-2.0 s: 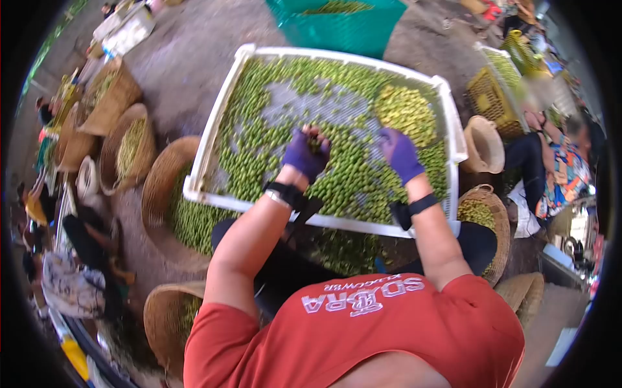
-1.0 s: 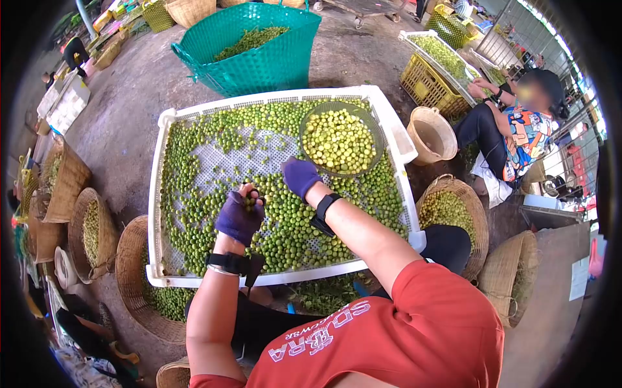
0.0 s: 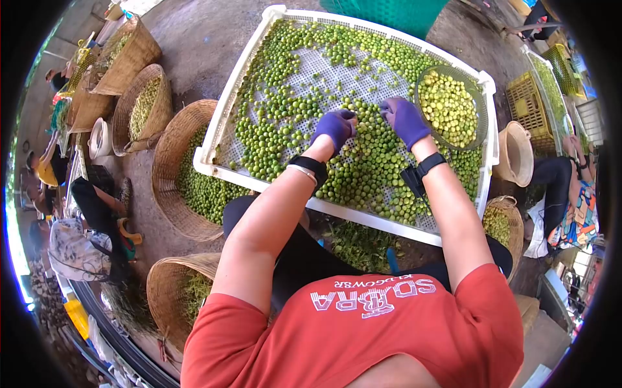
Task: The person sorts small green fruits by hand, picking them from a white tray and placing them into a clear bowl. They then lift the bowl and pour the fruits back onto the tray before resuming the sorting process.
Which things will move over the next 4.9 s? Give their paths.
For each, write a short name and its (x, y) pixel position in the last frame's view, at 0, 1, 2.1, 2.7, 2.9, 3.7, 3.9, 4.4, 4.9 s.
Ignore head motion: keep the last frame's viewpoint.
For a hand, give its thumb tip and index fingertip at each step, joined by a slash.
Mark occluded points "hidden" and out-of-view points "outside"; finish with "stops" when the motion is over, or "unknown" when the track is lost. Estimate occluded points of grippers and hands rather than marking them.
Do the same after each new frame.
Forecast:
left hand: (358, 123)/(353, 117) (352, 131)/(357, 123) (341, 142)/(341, 135) (335, 128)/(335, 117) (334, 129)/(335, 122) (332, 115)/(331, 114) (335, 107)/(337, 114) (340, 141)/(336, 138) (339, 135)/(337, 132)
right hand: (385, 110)/(385, 107) (395, 96)/(392, 92) (346, 99)/(342, 97) (342, 112)/(342, 108) (347, 114)/(348, 111) (373, 134)/(371, 128) (377, 139)/(377, 132) (370, 137)/(370, 133) (348, 136)/(346, 133)

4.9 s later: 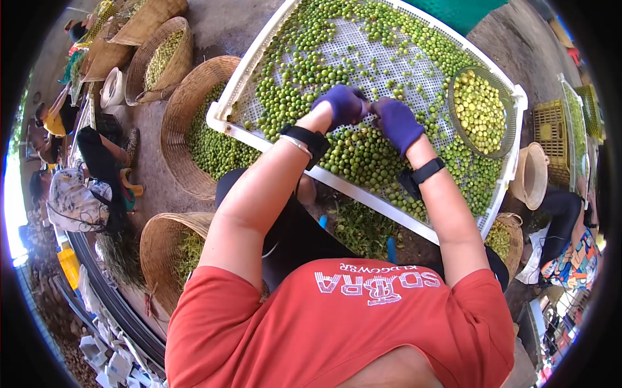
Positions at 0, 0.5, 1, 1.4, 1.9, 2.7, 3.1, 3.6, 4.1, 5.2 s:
handful of small green-brown fruits: hidden hidden hidden hidden (376, 109) (387, 108) (392, 108) hidden hidden hidden
left hand: (367, 112)/(365, 109) (364, 129)/(364, 131) (365, 132)/(364, 129) (364, 126)/(363, 120) (381, 103)/(385, 101) (386, 89)/(405, 100) (393, 90)/(393, 94) (424, 124)/(422, 116) (374, 65)/(370, 65) (364, 107)/(361, 105)
right hand: (376, 116)/(373, 112) (374, 110)/(375, 107) (374, 110)/(375, 108) (369, 112)/(372, 108) (391, 103)/(397, 99) (385, 118)/(392, 106) (406, 109)/(406, 99) (406, 118)/(416, 115) (492, 98)/(475, 94) (380, 119)/(382, 120)

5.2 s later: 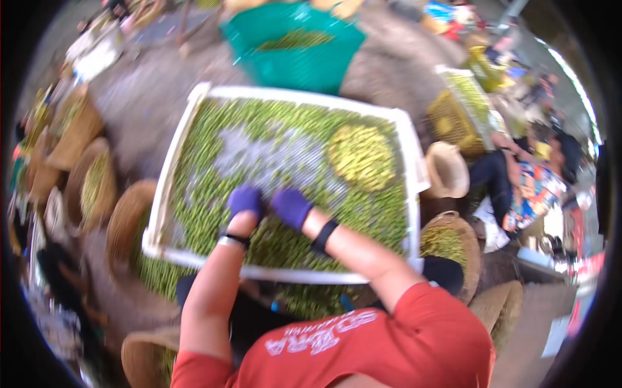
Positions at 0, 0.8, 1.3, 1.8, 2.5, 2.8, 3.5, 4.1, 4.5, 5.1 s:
left hand: (260, 201)/(258, 200) (267, 208)/(265, 207) (277, 212)/(270, 208) (263, 190)/(263, 189) (255, 199)/(256, 192) (248, 208)/(250, 201) (255, 219)/(252, 219) (251, 215)/(251, 214) (256, 218)/(256, 217) (247, 204)/(247, 205)
right hand: (275, 206)/(278, 206) (285, 215)/(283, 206) (284, 222)/(282, 214) (319, 190)/(316, 190) (284, 181)/(282, 180) (285, 178)/(286, 175) (285, 199)/(285, 199) (282, 210)/(278, 207) (312, 192)/(308, 190) (298, 189)/(300, 185)

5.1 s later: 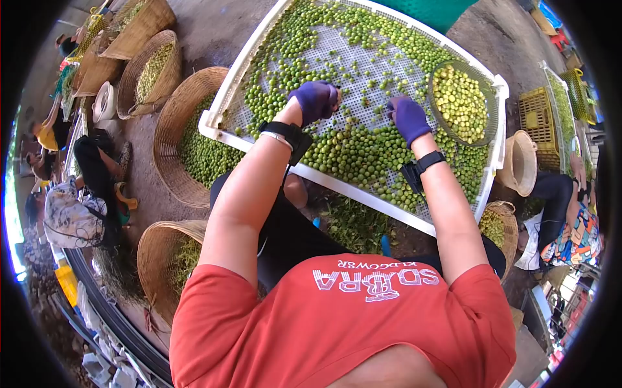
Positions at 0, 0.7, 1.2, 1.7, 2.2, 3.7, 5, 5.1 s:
left hand: (333, 106)/(332, 107) (345, 125)/(349, 123) (348, 77)/(350, 84) (328, 102)/(329, 95) (329, 107)/(329, 108) (369, 125)/(369, 118) (341, 126)/(345, 120) (332, 122)/(335, 117)
right hand: (392, 108)/(394, 105) (392, 104)/(390, 99) (397, 75)/(394, 67) (393, 83)/(395, 77) (405, 109)/(399, 107) (386, 150)/(386, 143) (369, 95)/(367, 89) (361, 100)/(359, 95)

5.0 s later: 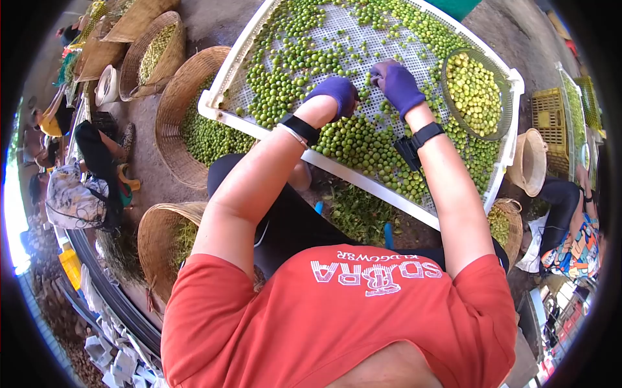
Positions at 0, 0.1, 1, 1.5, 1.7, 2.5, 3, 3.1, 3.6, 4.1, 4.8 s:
left hand: (347, 109)/(351, 102) (337, 104)/(341, 98) (329, 89)/(331, 84) (286, 72)/(285, 65) (283, 73)/(282, 70) (362, 100)/(363, 93) (409, 103)/(409, 102) (410, 104)/(410, 103) (371, 133)/(373, 129) (373, 82)/(373, 75) (381, 76)/(382, 74)
right hand: (378, 77)/(377, 71) (370, 83)/(368, 77) (366, 116)/(359, 110) (347, 112)/(342, 107) (354, 115)/(346, 108) (443, 126)/(439, 117) (439, 120)/(434, 118) (440, 123)/(436, 118) (414, 152)/(411, 149) (421, 86)/(420, 87) (434, 96)/(434, 98)

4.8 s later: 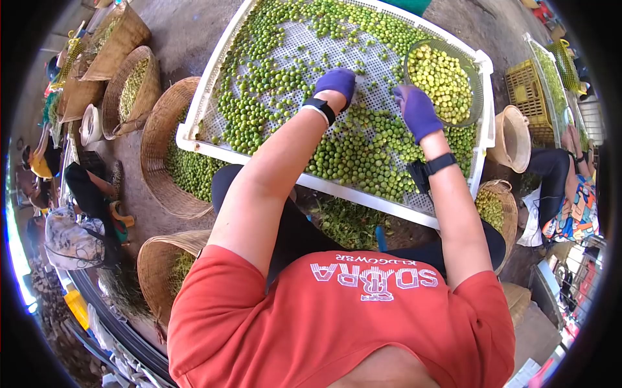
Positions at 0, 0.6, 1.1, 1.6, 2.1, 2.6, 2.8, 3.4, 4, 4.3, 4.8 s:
round translucent bowl of yellowish fruits: (442, 83) (442, 83) (442, 83) (438, 81) (435, 81) (361, 90) (345, 75) (328, 69) (324, 63) stops
white perforated sorting tray: (336, 103) (336, 103) (336, 103) (336, 103) (336, 103) (336, 103) (336, 103) (348, 94) (348, 122) stops
handful of small green-brown fruits: hidden hidden hidden (359, 102) (369, 87) (351, 90) hidden hidden hidden hidden hidden
left hand: (345, 84)/(346, 82) (357, 89)/(353, 96) (345, 123)/(349, 121) (363, 100)/(364, 102) (372, 83)/(372, 86) (359, 90)/(355, 73) (364, 122)/(366, 97) (338, 112)/(346, 107) (337, 105)/(342, 97) (363, 156)/(373, 146) (370, 161)/(367, 158)
right hand: (398, 95)/(399, 96) (373, 91)/(370, 84) (379, 116)/(381, 111) (446, 90)/(456, 73) (460, 111)/(454, 114) (396, 118)/(393, 121) (372, 107)/(371, 108) (464, 166)/(475, 163) (456, 189)/(464, 184) (423, 158)/(423, 153) (405, 159)/(407, 157)

